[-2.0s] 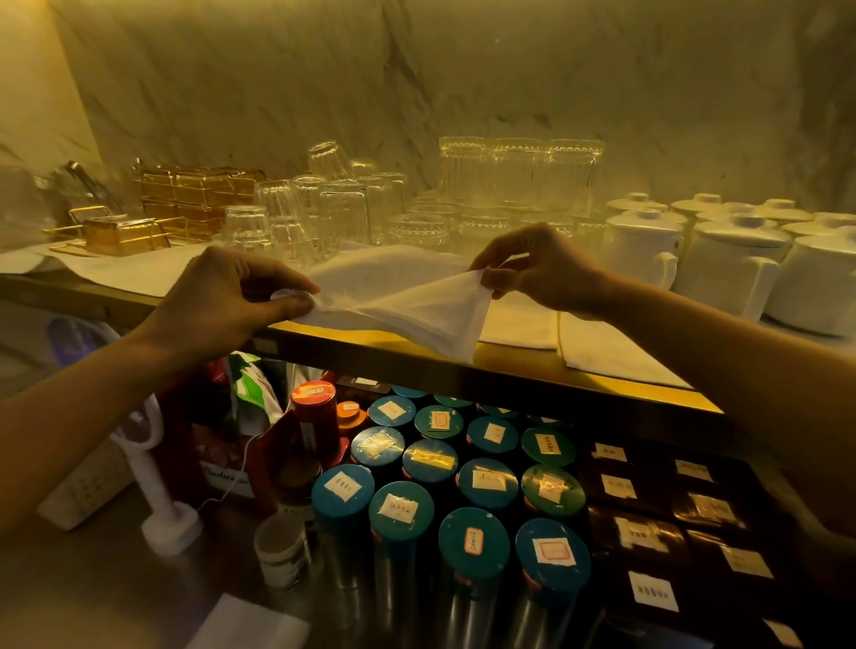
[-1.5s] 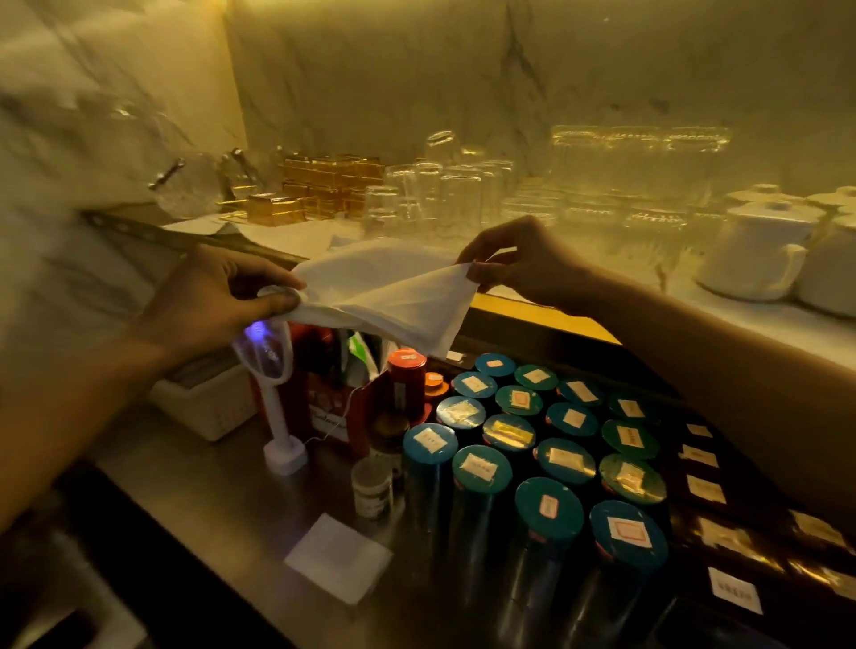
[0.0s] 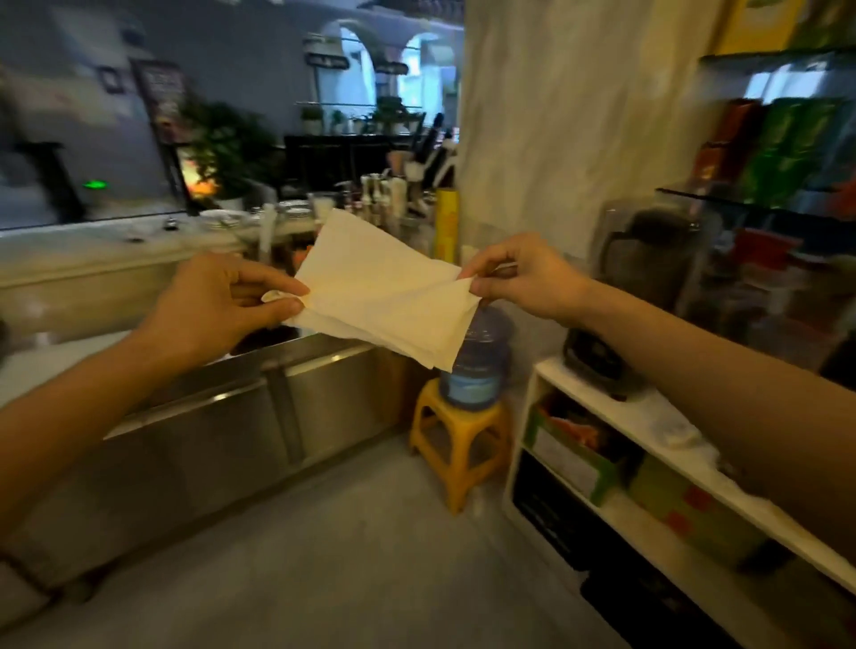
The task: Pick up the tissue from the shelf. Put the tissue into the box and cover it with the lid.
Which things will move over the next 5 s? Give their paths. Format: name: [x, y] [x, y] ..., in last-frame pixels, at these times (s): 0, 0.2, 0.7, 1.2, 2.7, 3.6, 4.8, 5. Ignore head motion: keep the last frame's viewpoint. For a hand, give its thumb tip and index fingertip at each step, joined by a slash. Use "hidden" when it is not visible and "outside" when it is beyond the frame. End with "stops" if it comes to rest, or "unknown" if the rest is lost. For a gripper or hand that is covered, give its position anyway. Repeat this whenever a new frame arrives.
stack of white tissues: [381, 294] [245, 283] [210, 297] [227, 291] [231, 308] [224, 303] [232, 320] [235, 322]
left hand: [285, 305]/[296, 286] [161, 303]/[169, 284] [149, 311]/[158, 296] [182, 302]/[187, 289] [216, 300]/[223, 300] [196, 309]/[201, 308] [208, 334]/[207, 326] [207, 329]/[207, 325]
right hand: [456, 285]/[445, 278] [324, 280]/[311, 273] [266, 286]/[259, 285] [267, 284]/[260, 284] [245, 314]/[247, 314] [216, 303]/[226, 298] [222, 326]/[228, 315] [222, 331]/[229, 319]

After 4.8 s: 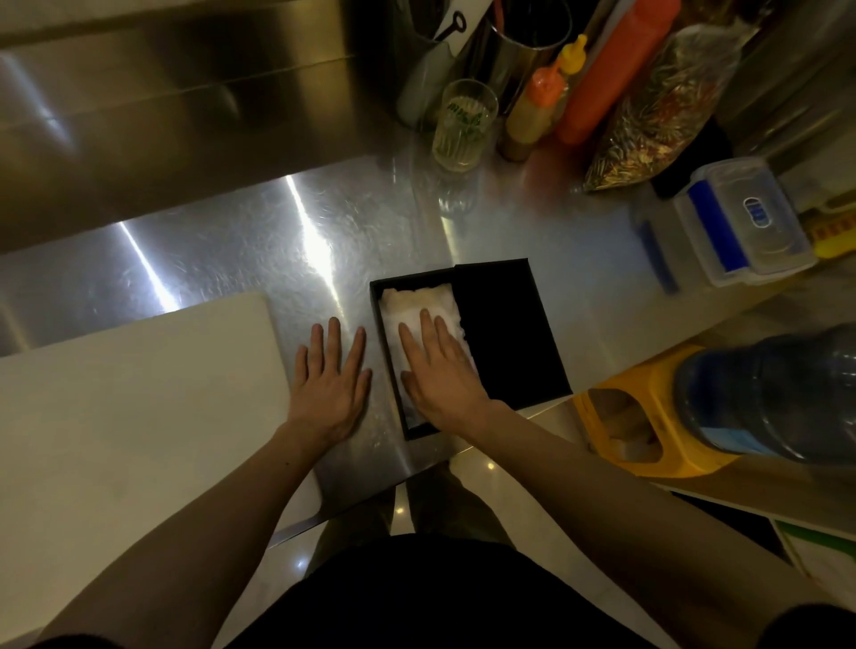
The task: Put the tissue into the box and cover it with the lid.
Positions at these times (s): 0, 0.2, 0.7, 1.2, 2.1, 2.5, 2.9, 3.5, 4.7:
stack of white tissues: [421, 341] [423, 340] [420, 341] [430, 356] [430, 356] [427, 339] [424, 320] [419, 289] [414, 326]
black tissue box with hinged lid: [428, 355] [428, 355] [428, 355] [437, 358] [440, 362] [433, 358] [434, 346] [430, 318] [415, 346]
left hand: [366, 370]/[353, 328] [367, 370]/[353, 326] [365, 375]/[359, 326] [379, 347]/[390, 337] [376, 328]/[415, 332] [374, 323]/[416, 332] [372, 320]/[398, 315] [372, 294]/[363, 279] [400, 363]/[376, 325]
right hand: [403, 368]/[407, 319] [401, 374]/[405, 323] [402, 363]/[409, 321] [498, 331]/[512, 289] [495, 338]/[487, 326] [455, 360]/[468, 335] [458, 353]/[460, 331] [493, 270]/[473, 275] [412, 339]/[419, 308]

